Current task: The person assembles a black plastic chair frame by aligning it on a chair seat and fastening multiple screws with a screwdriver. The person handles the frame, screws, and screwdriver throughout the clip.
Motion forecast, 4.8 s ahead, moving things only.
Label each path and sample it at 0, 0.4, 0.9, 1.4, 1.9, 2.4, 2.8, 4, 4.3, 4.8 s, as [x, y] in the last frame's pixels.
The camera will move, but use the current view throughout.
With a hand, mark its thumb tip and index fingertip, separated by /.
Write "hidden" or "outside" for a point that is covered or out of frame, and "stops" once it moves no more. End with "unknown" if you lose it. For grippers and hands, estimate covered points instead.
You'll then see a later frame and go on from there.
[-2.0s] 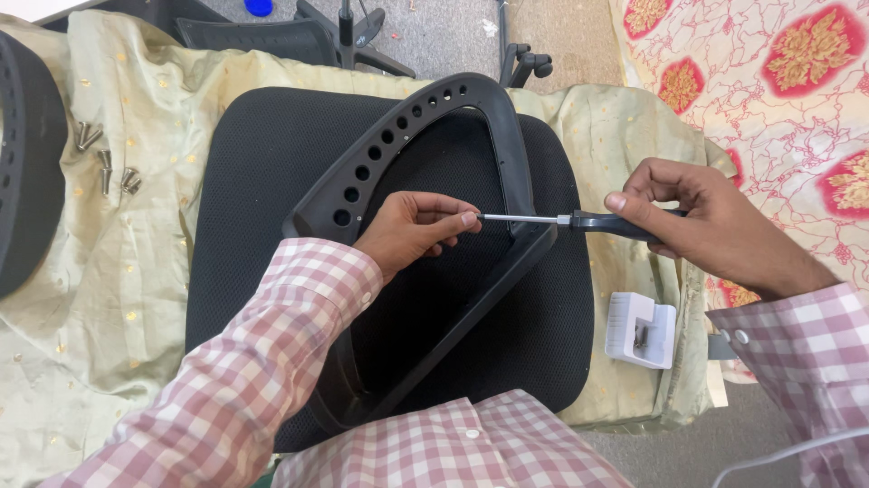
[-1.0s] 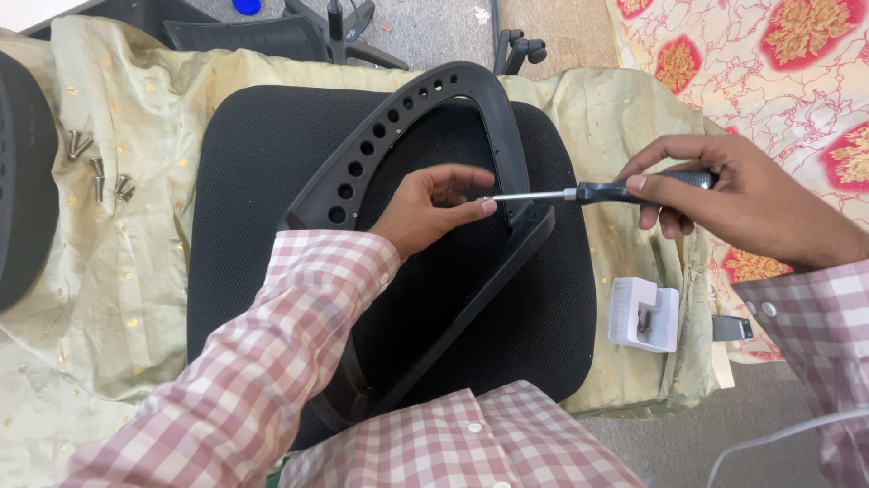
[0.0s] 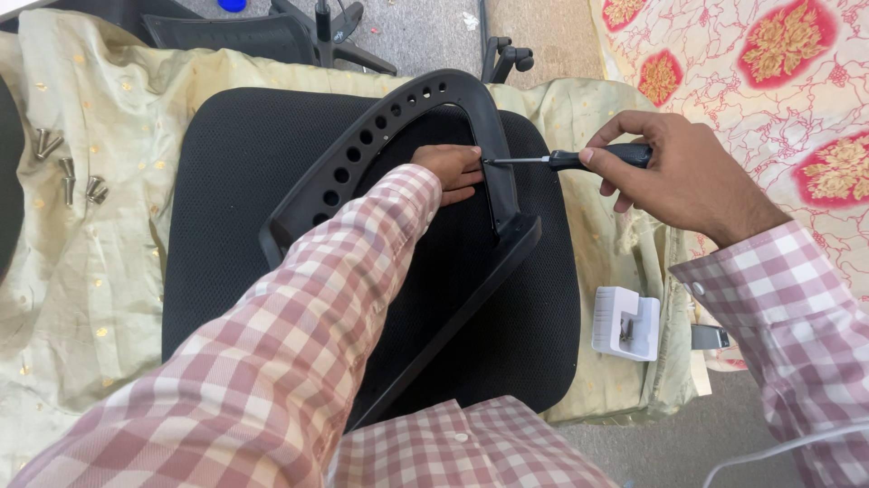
black-handled screwdriver: [565, 160] [555, 155] [544, 135] [530, 133] [529, 143] [521, 141] [513, 151] [511, 150] [497, 160] [505, 156]
right hand: [585, 158]/[595, 162] [580, 169]/[593, 133] [568, 114]/[594, 107] [555, 134]/[563, 110] [550, 153]/[568, 122] [540, 145]/[551, 119] [527, 153]/[567, 125] [521, 165]/[556, 144] [524, 167]/[556, 143] [525, 171]/[553, 141]

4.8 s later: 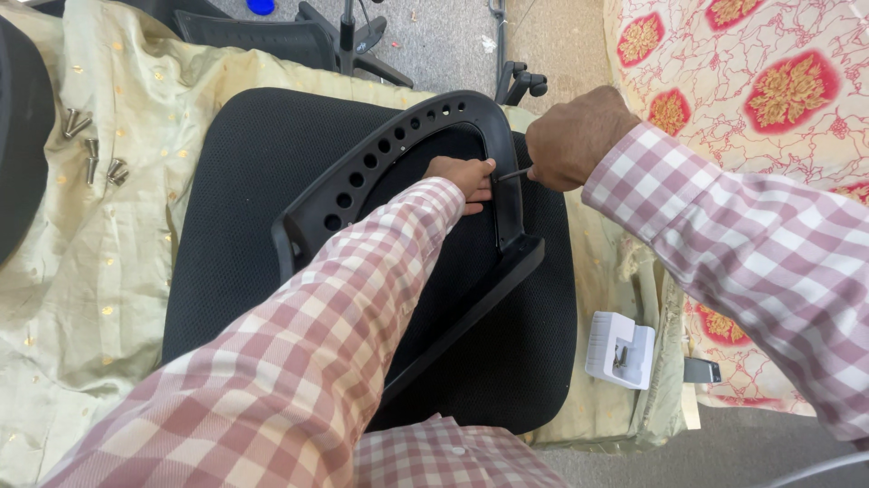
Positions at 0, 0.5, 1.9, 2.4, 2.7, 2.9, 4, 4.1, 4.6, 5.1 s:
black-handled screwdriver: [525, 171] [547, 164] [549, 151] [552, 156] [547, 148] [548, 151] [522, 292] [531, 293] [518, 293] [522, 292]
left hand: [490, 164]/[490, 173] [491, 165]/[488, 173] [490, 177]/[489, 174] [492, 176]/[490, 174] [491, 176]/[491, 174] [494, 174]/[493, 172] [404, 276]/[413, 259] [405, 278]/[413, 267] [412, 324]/[395, 282] [401, 354]/[385, 335]
right hand: [544, 188]/[574, 160] [554, 185]/[577, 151] [567, 159]/[563, 131] [567, 161]/[562, 148] [558, 155]/[564, 134] [558, 161]/[566, 140] [527, 308]/[527, 282] [537, 309]/[535, 283] [525, 308]/[523, 282] [530, 305]/[525, 281]

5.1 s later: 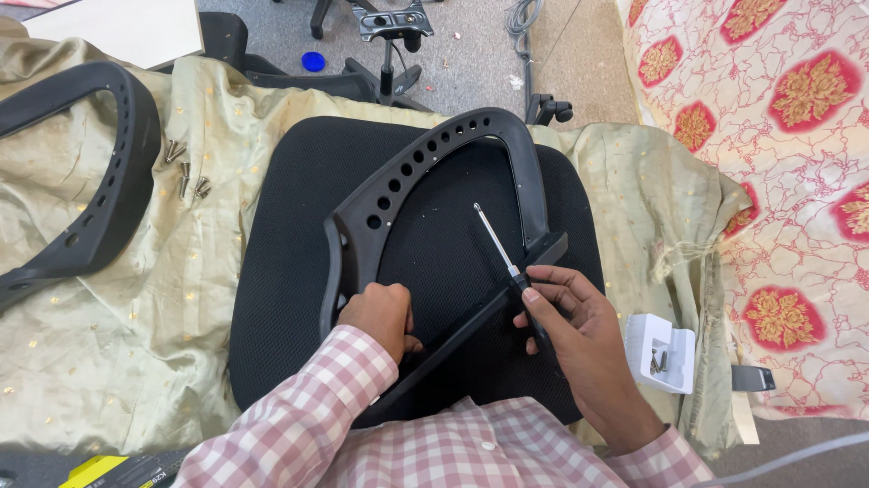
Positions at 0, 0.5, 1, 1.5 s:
black-handled screwdriver: [521, 283] [514, 285] [494, 315] [522, 321]
left hand: [415, 349]/[401, 332] [413, 345]/[408, 342] [418, 275]/[428, 275] [427, 287]/[436, 296]
right hand: [528, 293]/[526, 274] [521, 299]/[519, 278] [503, 330]/[499, 306] [535, 338]/[523, 313]

